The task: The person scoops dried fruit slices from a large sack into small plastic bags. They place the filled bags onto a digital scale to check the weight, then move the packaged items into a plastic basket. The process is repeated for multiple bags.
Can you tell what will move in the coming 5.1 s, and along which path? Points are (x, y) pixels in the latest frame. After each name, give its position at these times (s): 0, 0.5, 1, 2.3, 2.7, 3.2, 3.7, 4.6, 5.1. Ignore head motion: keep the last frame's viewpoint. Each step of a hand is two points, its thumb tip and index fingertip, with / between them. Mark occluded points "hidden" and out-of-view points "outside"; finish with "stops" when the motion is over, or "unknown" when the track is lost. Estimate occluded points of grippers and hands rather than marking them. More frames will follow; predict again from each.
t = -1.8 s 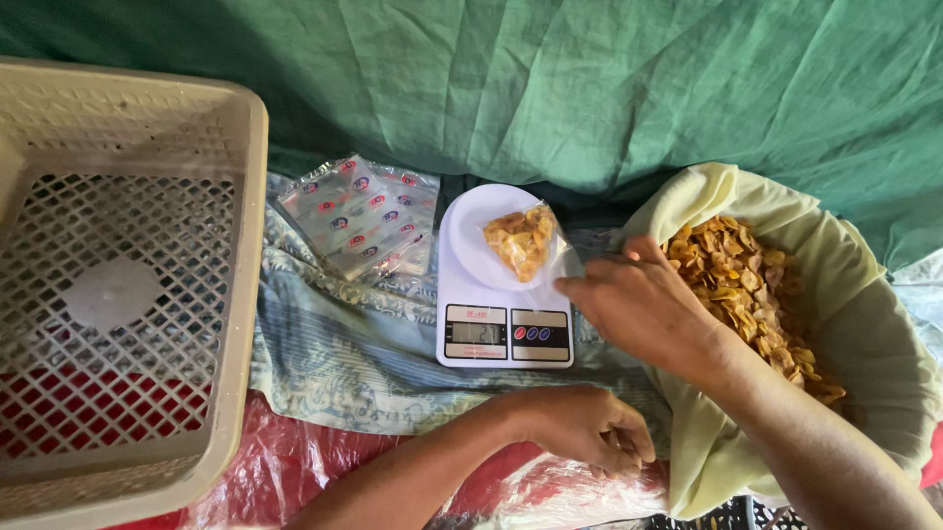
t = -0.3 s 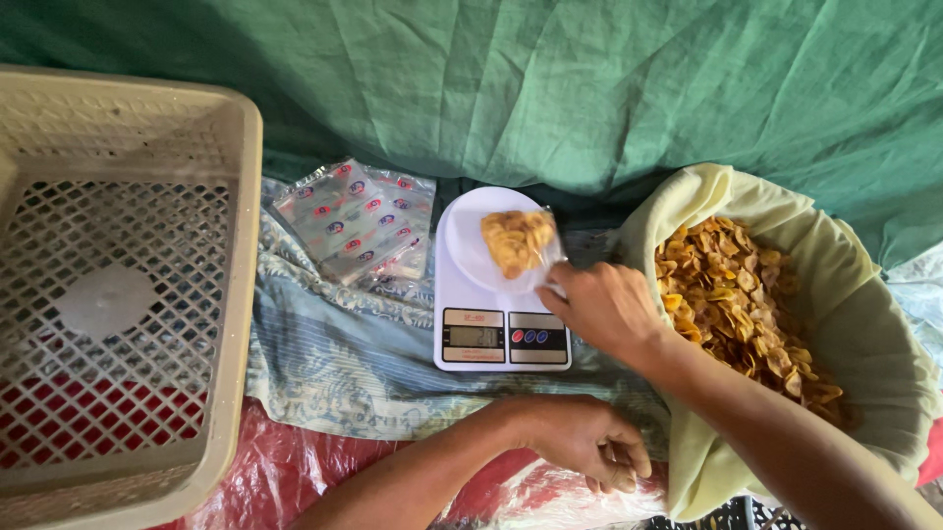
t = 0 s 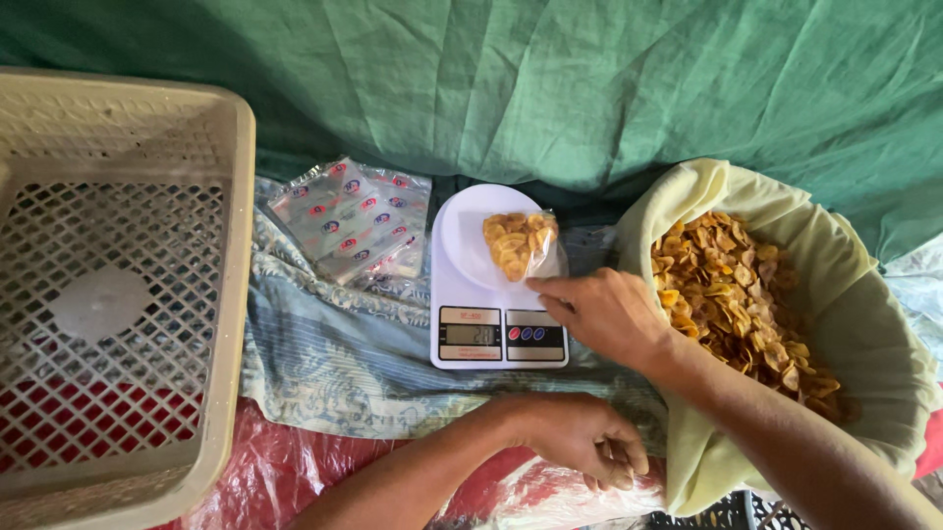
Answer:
dried fruit slice: hidden hidden hidden hidden hidden hidden hidden (594, 287) (759, 272)
left hand: (623, 486)/(637, 473) (621, 483)/(635, 472) (623, 488)/(634, 474) (513, 284)/(506, 256) (518, 283)/(509, 253) (493, 234)/(472, 202) (530, 297)/(514, 224) (529, 269)/(497, 205) (506, 233)/(469, 194)
right hand: (542, 300)/(532, 283) (521, 288)/(524, 268) (562, 335)/(529, 306) (527, 295)/(532, 269) (552, 301)/(558, 289) (693, 282)/(704, 275) (548, 314)/(537, 297) (625, 323)/(614, 307) (766, 294)/(788, 291)

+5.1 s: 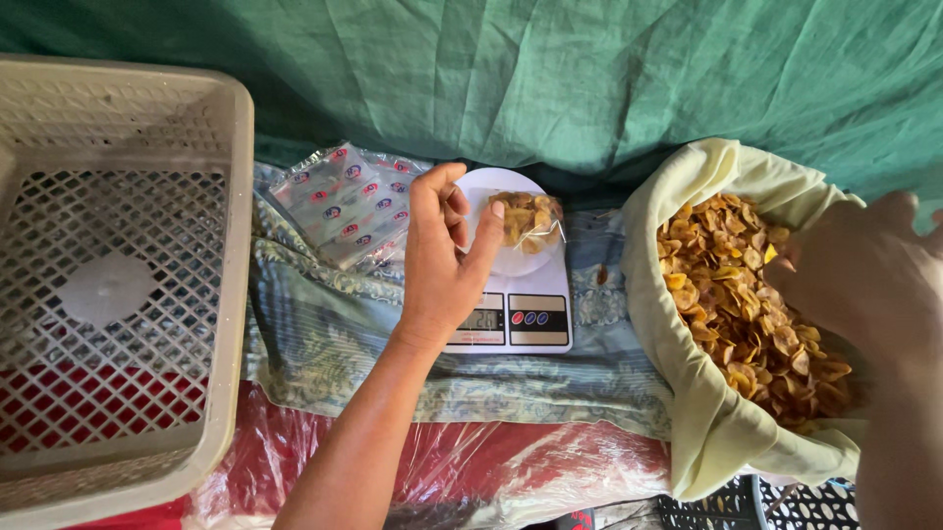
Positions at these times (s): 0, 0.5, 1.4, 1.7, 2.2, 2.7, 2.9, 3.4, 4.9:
left hand: (500, 212)/(462, 172) (522, 275)/(513, 205) (516, 272)/(518, 219) (528, 275)/(517, 215) (518, 229)/(496, 197) (516, 225)/(495, 196) (502, 218)/(487, 192) (507, 275)/(507, 210) (513, 236)/(508, 194)
right hand: (777, 276)/(801, 273) (580, 309)/(562, 291) (549, 241)/(552, 235) (555, 270)/(560, 262) (721, 250)/(734, 241) (724, 269)/(744, 271) (688, 269)/(685, 246) (543, 257)/(547, 235) (739, 306)/(770, 306)

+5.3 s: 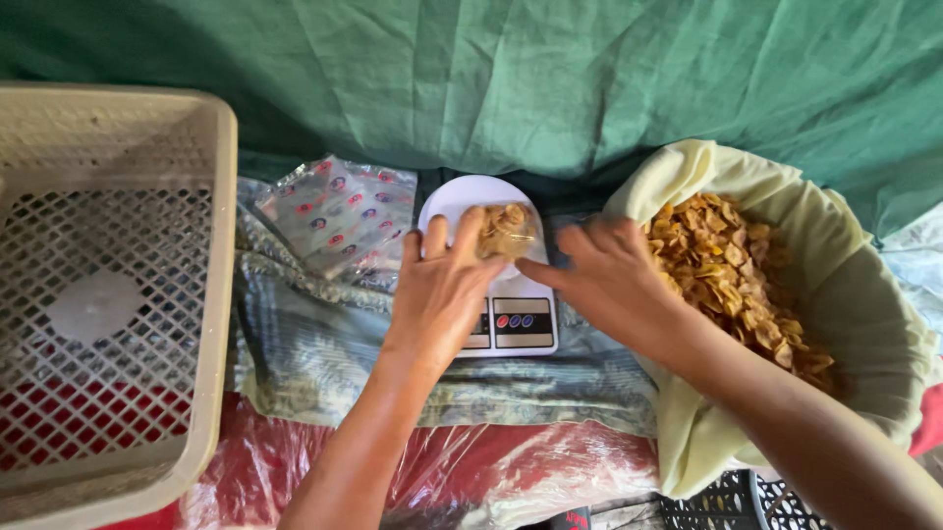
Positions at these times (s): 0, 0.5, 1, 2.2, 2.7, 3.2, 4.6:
clear plastic bag of dried fruit slices: (508, 233) (520, 261) (543, 244) (73, 111) (135, 166) (167, 167) (167, 167)
clear plastic bag: hidden hidden hidden hidden hidden (309, 202) (408, 203)
left hand: (477, 282)/(495, 268) (508, 240)/(492, 228) (531, 267)/(536, 238) (379, 197)/(394, 195) (342, 193)/(349, 180) (323, 182)/(318, 171) (358, 192)/(393, 204)
right hand: (574, 287)/(538, 268) (577, 244)/(570, 231) (595, 218)/(594, 162) (88, 110)/(86, 77) (141, 136)/(109, 119) (251, 127)/(233, 107) (456, 191)/(453, 187)

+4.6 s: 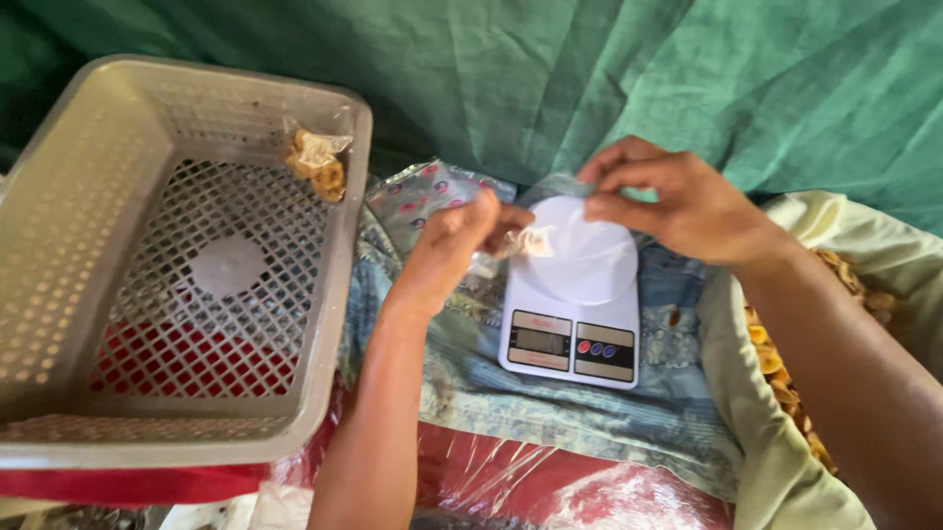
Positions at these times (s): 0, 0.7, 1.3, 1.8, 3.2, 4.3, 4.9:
clear plastic bag: (542, 221) (600, 234) (609, 263) (607, 266) (629, 334) (739, 346) (749, 329)
left hand: (500, 204)/(523, 220) (555, 228)/(560, 233) (603, 274)/(574, 282) (605, 279)/(566, 292) (627, 360)/(621, 326) (710, 371)/(711, 345) (707, 360)/(715, 340)
right hand: (594, 217)/(589, 212) (663, 214)/(647, 215) (629, 267)/(647, 251) (625, 272)/(627, 254) (672, 354)/(634, 322) (790, 375)/(745, 276) (822, 350)/(819, 294)

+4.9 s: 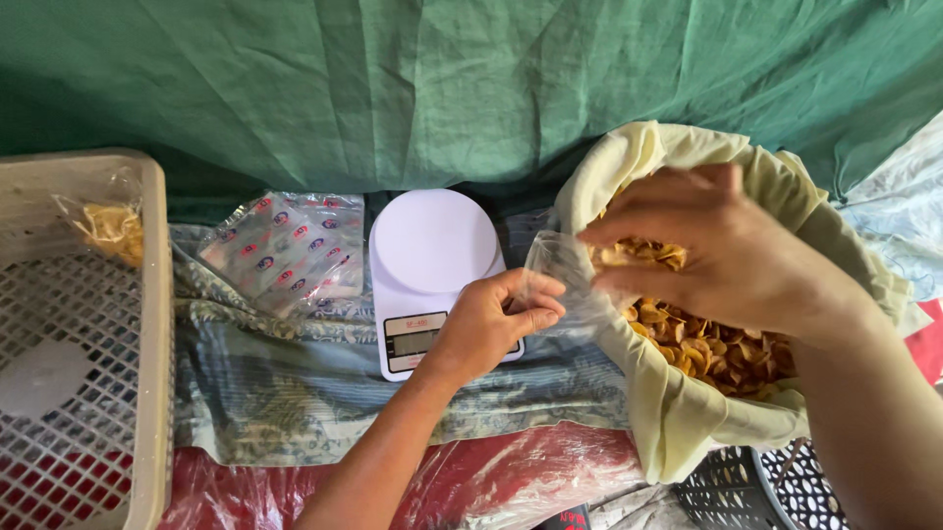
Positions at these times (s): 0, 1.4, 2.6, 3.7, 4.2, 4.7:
clear plastic bag: (564, 283) (573, 289) (561, 306) (573, 287) (561, 284) (568, 289)
left hand: (551, 318)/(556, 295) (557, 330)/(554, 297) (577, 357)/(581, 314) (569, 328)/(578, 315) (560, 323)/(567, 300) (565, 332)/(568, 301)
right hand: (608, 293)/(591, 240) (661, 251)/(657, 225) (612, 320)/(599, 305) (714, 227)/(706, 187) (636, 261)/(637, 246) (687, 211)/(683, 195)

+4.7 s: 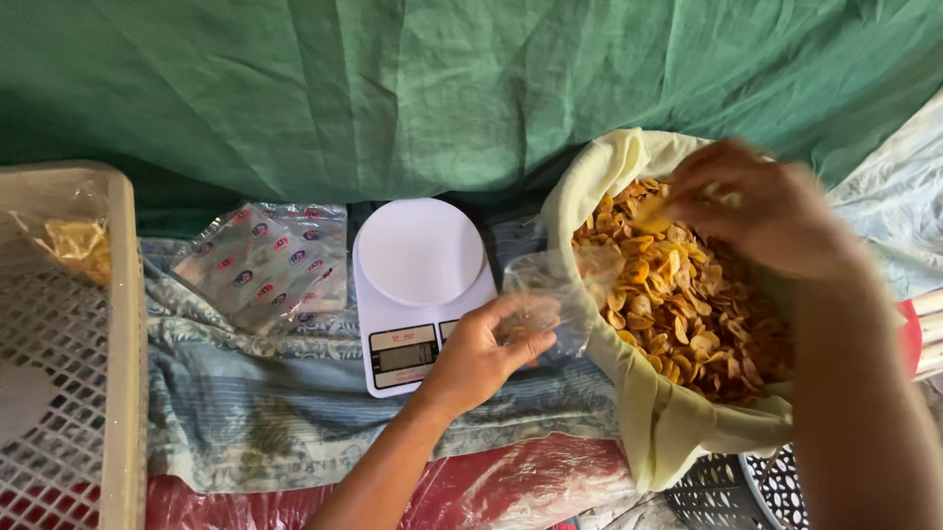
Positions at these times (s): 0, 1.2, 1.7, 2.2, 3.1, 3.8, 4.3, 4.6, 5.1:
clear plastic bag: (554, 294) (547, 302) (563, 291) (562, 298) (555, 314) (555, 307) (568, 316) (570, 310) (563, 310)
dried fruit slice: (651, 215) (563, 319) hidden hidden hidden hidden hidden hidden hidden
small bunch of dried fruit slices: hidden hidden hidden hidden hidden hidden hidden (652, 205) (610, 269)
right hand: (670, 214)/(665, 198) (593, 289)/(582, 278) (642, 255)/(653, 248) (683, 217)/(678, 193) (607, 320)/(620, 306) (613, 300)/(607, 288) (633, 224)/(665, 220) (665, 195)/(676, 194) (626, 279)/(633, 260)

